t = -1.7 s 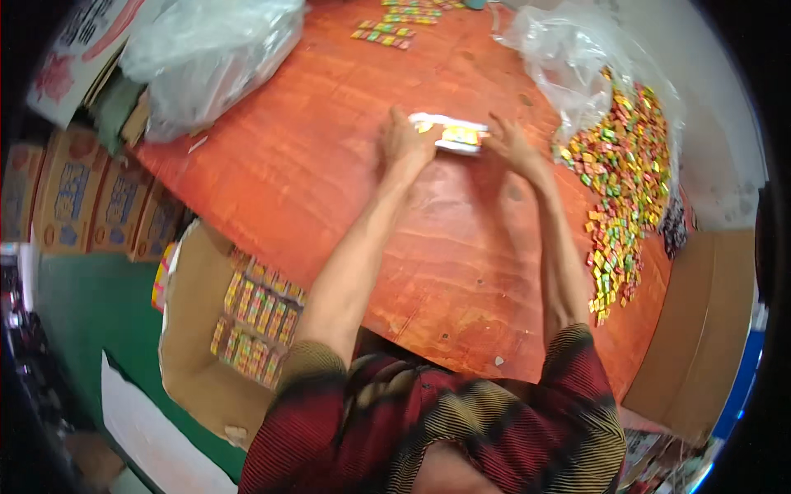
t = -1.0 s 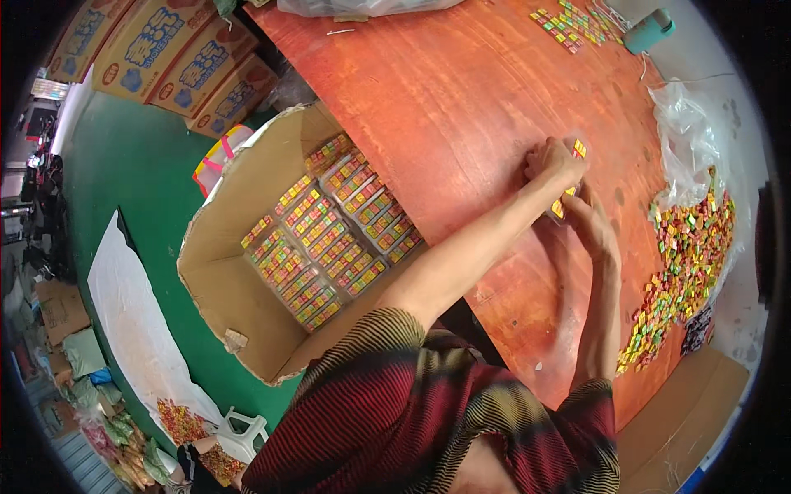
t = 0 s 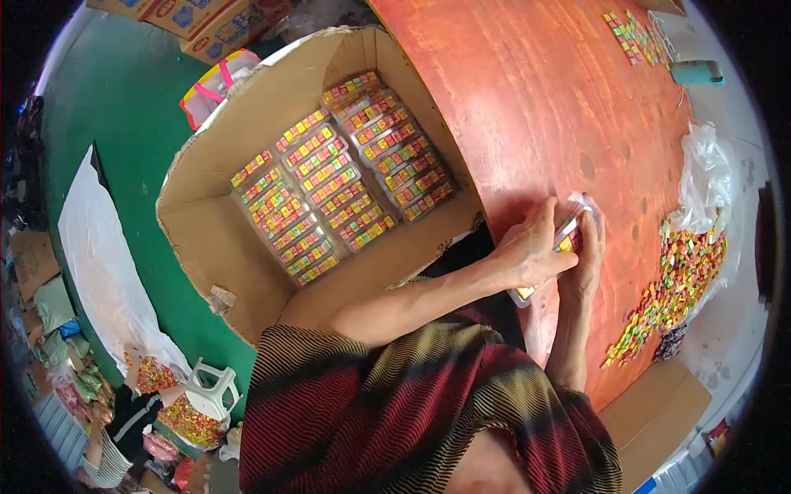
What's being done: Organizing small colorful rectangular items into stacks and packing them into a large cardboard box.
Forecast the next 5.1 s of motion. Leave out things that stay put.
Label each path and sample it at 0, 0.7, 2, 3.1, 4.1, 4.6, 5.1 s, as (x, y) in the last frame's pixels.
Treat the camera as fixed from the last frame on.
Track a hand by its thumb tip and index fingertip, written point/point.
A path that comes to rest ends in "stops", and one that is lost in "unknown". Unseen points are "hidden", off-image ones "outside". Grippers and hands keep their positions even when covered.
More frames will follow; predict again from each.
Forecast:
stack of clear candy trays: (552, 249) (343, 242) (367, 237) stops
left hand: (570, 262)/(550, 203) (356, 250)/(355, 213) (383, 242)/(367, 217) (374, 106)/(368, 107) (384, 115)/(377, 107) (390, 118)/(376, 102) (357, 98)/(353, 90)
right hand: (586, 216)/(582, 197) (551, 218)/(555, 179) (527, 234)/(520, 216) (530, 238)/(522, 225) (525, 242)/(521, 226) (523, 243)/(519, 227) (531, 240)/(523, 229)

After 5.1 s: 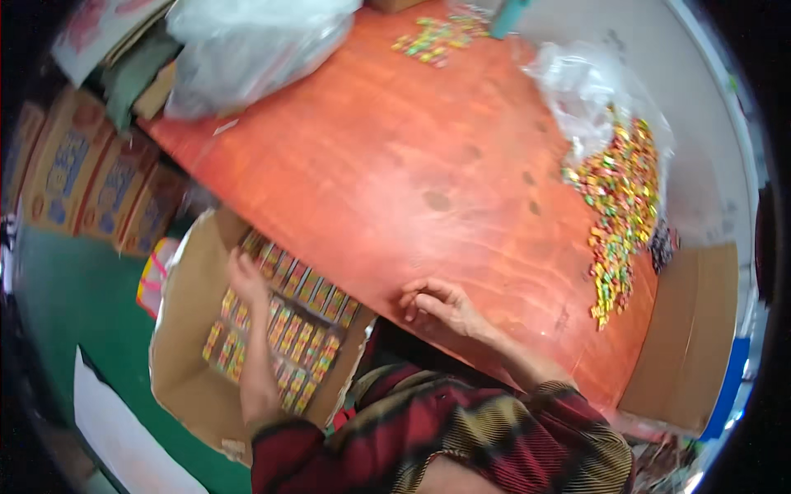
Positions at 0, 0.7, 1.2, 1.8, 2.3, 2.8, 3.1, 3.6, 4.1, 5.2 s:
clear tray of colorful candies: (419, 53) (419, 53) (419, 53) (419, 53) (474, 218) (467, 327) (463, 335) (459, 331) (464, 301) (497, 268)
clear tray of colorful candies: (426, 44) (426, 44) (426, 44) (426, 44) (474, 196) (478, 301) (481, 312) (481, 312) (469, 310) (499, 274)
clear tray of colorful candies: hidden (444, 37) (444, 37) (448, 58) (480, 173) (498, 278) (502, 300) (502, 300) (502, 300) (500, 280)
clear tray of colorful candies: hidden (444, 32) (444, 32) (443, 47) (469, 149) (498, 250) (516, 278) stops
clear tray of colorful candies: hidden (438, 22) (438, 22) (429, 36) (455, 131) (485, 226) (501, 239) stops
clear tray of colorful candies: hidden (454, 24) (454, 24) (445, 36) (467, 110) (513, 206) (526, 241) stops
clear tray of colorful candies: hidden (463, 25) (463, 25) (457, 34) (478, 99) (525, 196) (541, 235) stops
left hand: (249, 256)/(244, 250) (406, 84)/(403, 51) (433, 57)/(425, 32) (434, 68)/(423, 46) (468, 187)/(445, 148) (485, 278)/(473, 234) (452, 285)/(440, 254) (441, 319)/(435, 294) (445, 285)/(426, 265) (484, 253)/(462, 237)
right hand: (420, 295)/(410, 290) (481, 60)/(485, 50) (453, 25)/(461, 20) (441, 47)/(448, 33) (465, 138)/(469, 111) (498, 234)/(510, 205) (522, 301)/(534, 286) (483, 340)/(495, 331) (486, 323)/(498, 312) (515, 288)/(525, 273)

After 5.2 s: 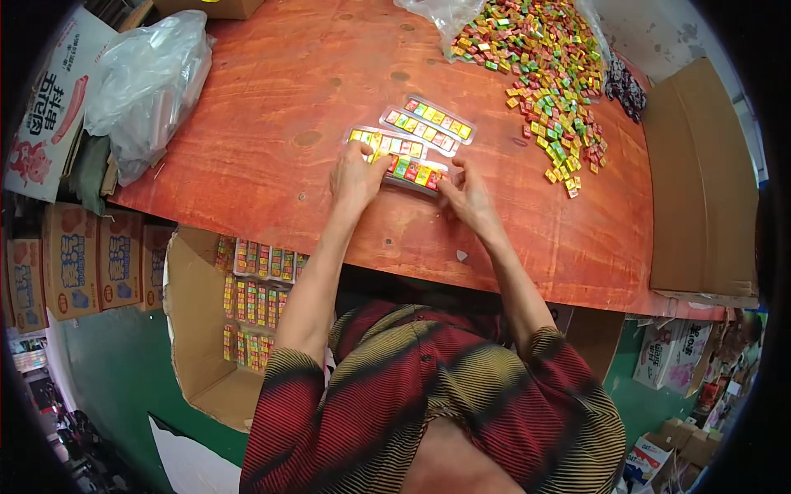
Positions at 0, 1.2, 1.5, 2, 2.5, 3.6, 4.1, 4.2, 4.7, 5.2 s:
clear tray of colorful candies: (408, 170) (367, 190) (345, 221) (266, 251) (219, 285) (228, 282) (235, 260) (236, 259) (230, 253) (226, 256)
clear tray of colorful candies: (408, 174) (375, 192) (356, 223) (285, 250) (228, 284) (238, 282) (246, 259) (247, 259) hidden hidden
clear tray of colorful candies: (408, 179) (376, 195) (356, 226) (286, 253) (230, 285) (240, 283) (247, 260) (249, 259) hidden hidden
clear tray of colorful candies: (413, 164) (381, 196) (364, 228) (291, 255) (227, 287) (238, 284) (247, 262) (248, 261) hidden hidden
left hand: (391, 162)/(367, 158) (396, 199)/(382, 184) (366, 231)/(362, 203) (282, 268)/(281, 250) (228, 304)/(231, 292) (237, 285)/(238, 282) (246, 268)/(246, 270) (248, 267)/(247, 268) (244, 266)/(237, 273) (265, 248)/(245, 242)
right hand: (443, 184)/(455, 166) (380, 230)/(387, 204) (380, 194)/(384, 181) (309, 214)/(315, 199) (298, 284)/(296, 261) (333, 290)/(331, 287) (339, 290)/(337, 287) (340, 290)/(337, 288) (342, 289)/(341, 286) (347, 287)/(343, 285)

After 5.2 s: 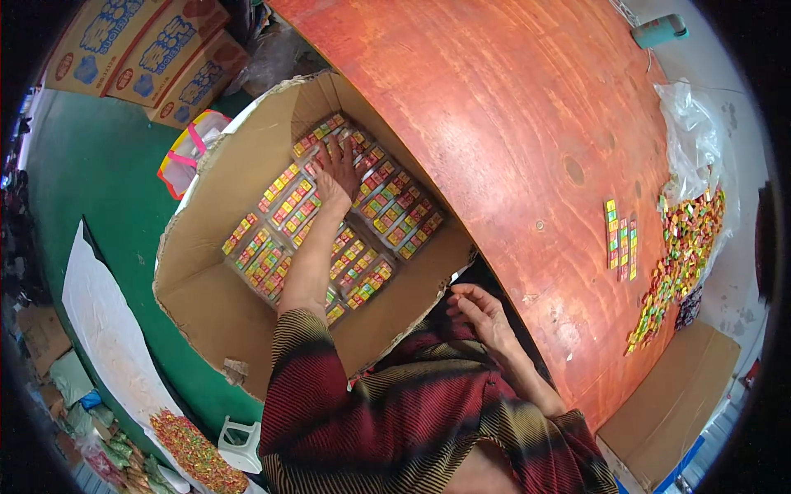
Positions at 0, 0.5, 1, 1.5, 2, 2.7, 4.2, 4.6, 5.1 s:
clear tray of colorful candies: (612, 233) (612, 233) (612, 233) (612, 233) (612, 233) (612, 233) (536, 221) (550, 249) (538, 260)
clear tray of colorful candies: (623, 249) (623, 249) (623, 249) (623, 249) (623, 249) (623, 249) (570, 229) (584, 257) (584, 257)
clear tray of colorful candies: (633, 249) (633, 249) (633, 249) (633, 249) (633, 249) (633, 249) (588, 211) (593, 215) (588, 253)
left hand: (363, 163)/(346, 139) (348, 152)/(337, 127) (343, 150)/(341, 128) (355, 155)/(342, 131) (354, 152)/(334, 127) (303, 141)/(289, 153) (550, 248)/(561, 211) (567, 276)/(578, 240) (556, 277)/(561, 240)

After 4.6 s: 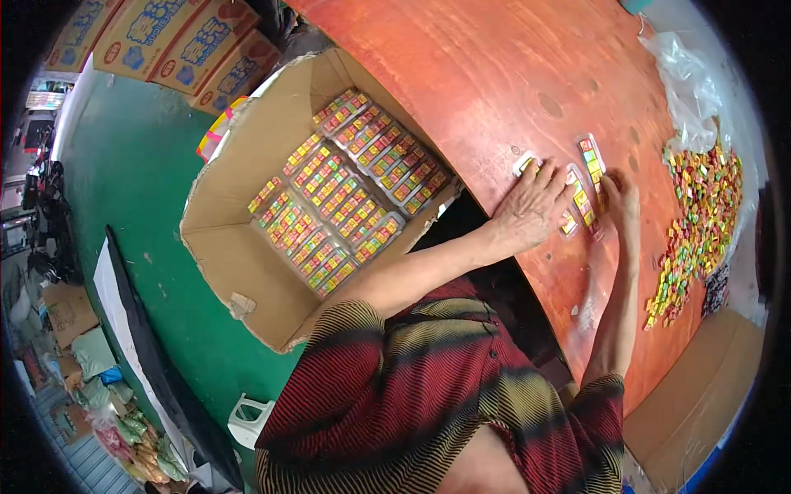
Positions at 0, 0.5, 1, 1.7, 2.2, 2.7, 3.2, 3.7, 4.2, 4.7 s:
clear tray of colorful candies: (544, 193) (527, 197) (548, 185) (557, 190) (571, 206) (471, 202) (343, 223) (367, 223) hidden hidden
clear tray of colorful candies: (581, 200) (581, 200) (572, 207) (578, 214) (573, 203) (473, 198) (344, 220) (368, 221) hidden hidden
clear tray of colorful candies: (595, 170) (589, 203) (578, 206) (582, 212) (571, 199) (464, 195) (341, 219) (365, 219) stops
left hand: (566, 222)/(571, 182) (552, 219)/(546, 173) (562, 203)/(569, 167) (566, 189)/(557, 161) (579, 197)/(562, 172) (494, 184)/(495, 168) (353, 221)/(352, 200) (375, 228)/(372, 216) (380, 226)/(367, 209) (387, 232)/(370, 211)
right hand: (609, 176)/(607, 173) (608, 207)/(603, 209) (584, 221)/(588, 204) (584, 217)/(585, 198) (572, 211)/(577, 189) (492, 214)/(506, 166) (504, 253)/(500, 227) (492, 267)/(487, 244) (487, 271)/(483, 248) (486, 272)/(482, 251)

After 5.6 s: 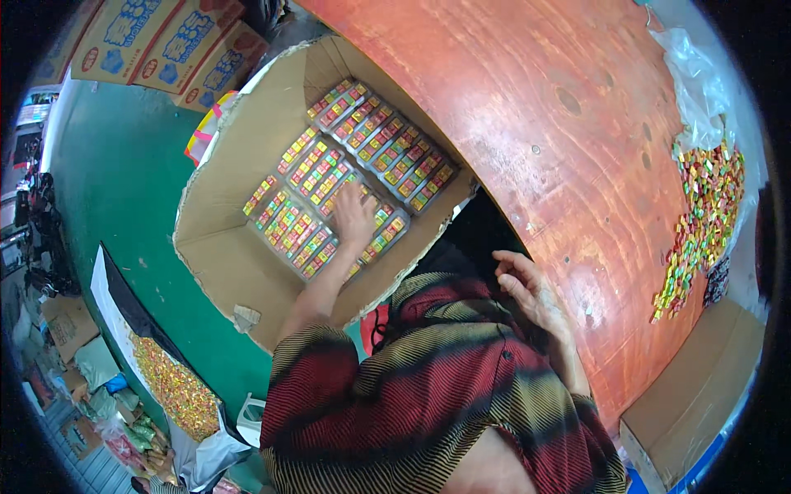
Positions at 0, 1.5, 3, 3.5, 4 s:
left hand: (376, 204)/(362, 183) (334, 129)/(323, 130) (337, 144)/(336, 147) stops

